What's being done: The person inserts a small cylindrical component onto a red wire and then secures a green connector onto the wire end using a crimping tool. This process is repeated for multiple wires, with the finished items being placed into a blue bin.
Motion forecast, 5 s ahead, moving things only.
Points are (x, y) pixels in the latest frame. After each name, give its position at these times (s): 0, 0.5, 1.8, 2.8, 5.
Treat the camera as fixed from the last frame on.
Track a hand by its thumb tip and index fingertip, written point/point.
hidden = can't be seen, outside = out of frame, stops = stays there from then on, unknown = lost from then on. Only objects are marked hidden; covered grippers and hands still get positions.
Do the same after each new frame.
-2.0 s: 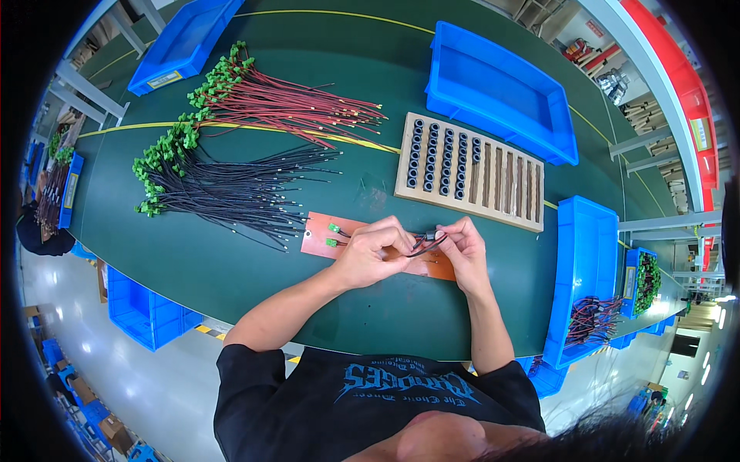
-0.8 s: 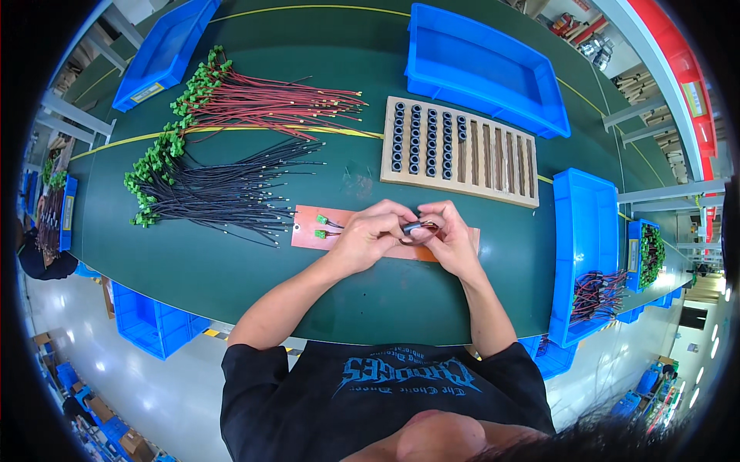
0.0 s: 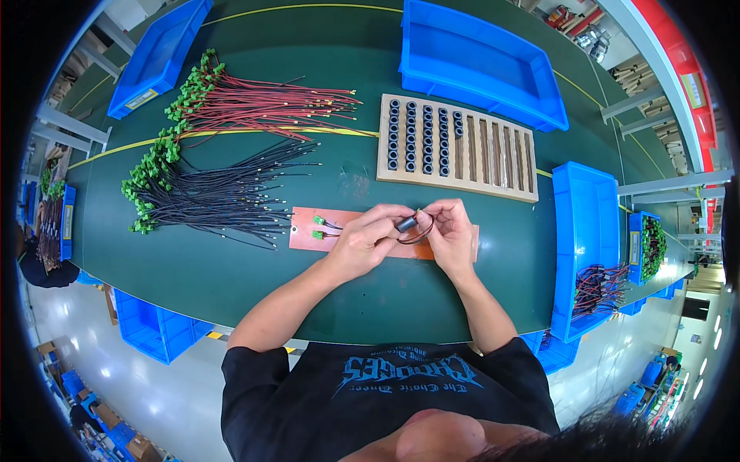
red and black wire pair with green connectors: (410, 240) (410, 248) (398, 244) (396, 245) (400, 228)
black cylindrical ferrite core: (406, 224) (405, 229) hidden hidden (390, 231)
left hand: (395, 235)/(394, 239) (392, 235)/(392, 239) (409, 228)/(413, 226) (406, 230)/(407, 230) (399, 241)/(401, 227)
right hand: (419, 218)/(426, 211) (429, 224)/(424, 209) (436, 223)/(432, 216) (421, 224)/(417, 222) (421, 219)/(413, 220)

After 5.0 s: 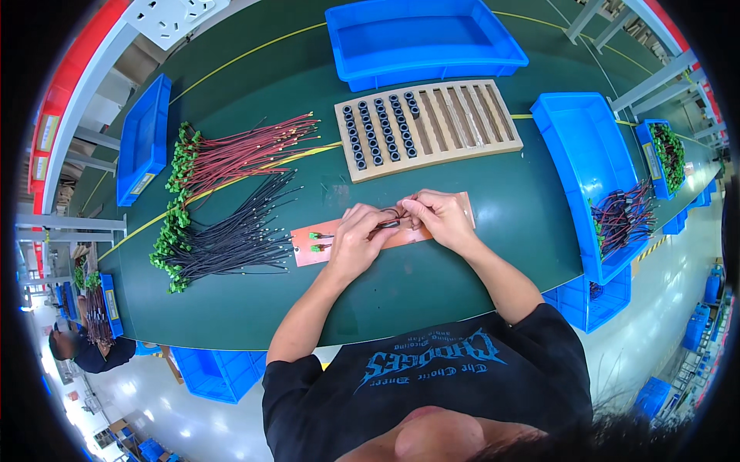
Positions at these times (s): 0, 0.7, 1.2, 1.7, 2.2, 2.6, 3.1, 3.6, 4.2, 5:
black cylindrical ferrite core: (383, 225) (389, 230) (390, 229) (391, 229) (391, 229) (391, 230) (391, 229) (392, 229) (397, 228) hidden
left hand: (395, 231)/(391, 219) (392, 236)/(383, 226) (395, 239)/(388, 221) (392, 236)/(389, 224) (395, 234)/(392, 226) (396, 233)/(392, 225) (396, 233)/(393, 224) (397, 233)/(394, 224) (400, 232)/(399, 221) (419, 224)/(420, 215)
right hand: (406, 204)/(401, 208) (431, 214)/(432, 215) (444, 208)/(451, 215) (442, 207)/(449, 214) (435, 218)/(439, 214) (427, 221)/(432, 216) (416, 225)/(422, 222) (419, 223)/(425, 220) (424, 224)/(431, 220) (426, 221)/(435, 217)

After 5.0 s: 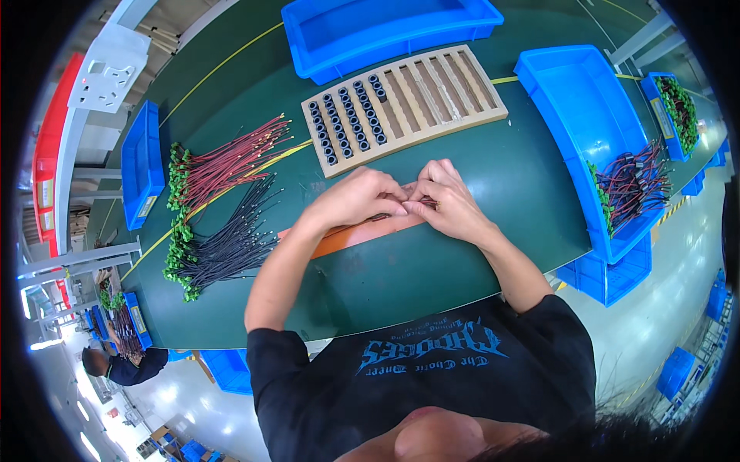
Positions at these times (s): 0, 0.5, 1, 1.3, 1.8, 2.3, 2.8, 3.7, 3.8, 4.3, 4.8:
red and black wire pair with green connectors: (382, 216) (367, 221) (387, 202) (385, 204) (370, 208) (365, 195) (360, 219) (394, 235) (394, 235) (381, 237) (381, 237)
black cylindrical ferrite core: hidden hidden hidden hidden (362, 216) (362, 223) (362, 229) (393, 244) (393, 245) (383, 242) (384, 241)
left hand: (400, 212)/(402, 202) (404, 210)/(402, 206) (383, 213)/(383, 202) (378, 213)/(380, 209) (367, 217)/(380, 213) (360, 199)/(383, 210) (343, 218)/(375, 221) (387, 241)/(410, 236) (388, 243)/(410, 237) (369, 230)/(391, 229) (376, 230)/(397, 236)
right hand: (409, 207)/(418, 203) (414, 210)/(423, 204) (415, 185)/(414, 181) (416, 174)/(408, 183) (403, 139)/(381, 160) (335, 126)/(331, 154) (350, 149)/(355, 172) (394, 178)/(385, 193) (396, 177)/(387, 194) (397, 177)/(386, 187) (395, 184)/(394, 206)

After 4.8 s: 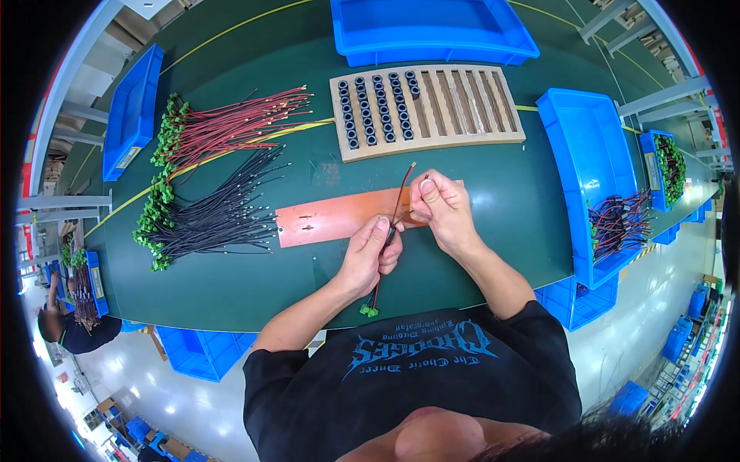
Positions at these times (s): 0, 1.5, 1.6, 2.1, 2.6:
red and black wire pair with green connectors: (391, 231) (389, 231) (390, 231) (401, 242) (401, 243)
black cylindrical ferrite core: (390, 236) (389, 238) (389, 238) (399, 248) (398, 248)
left hand: (385, 223)/(403, 232) (376, 224)/(400, 229) (375, 223)/(398, 228) (390, 232)/(411, 242) (393, 237)/(415, 241)
right hand: (420, 181)/(413, 202) (417, 179)/(404, 190) (414, 185)/(402, 191) (412, 181)/(402, 181) (418, 175)/(404, 188)

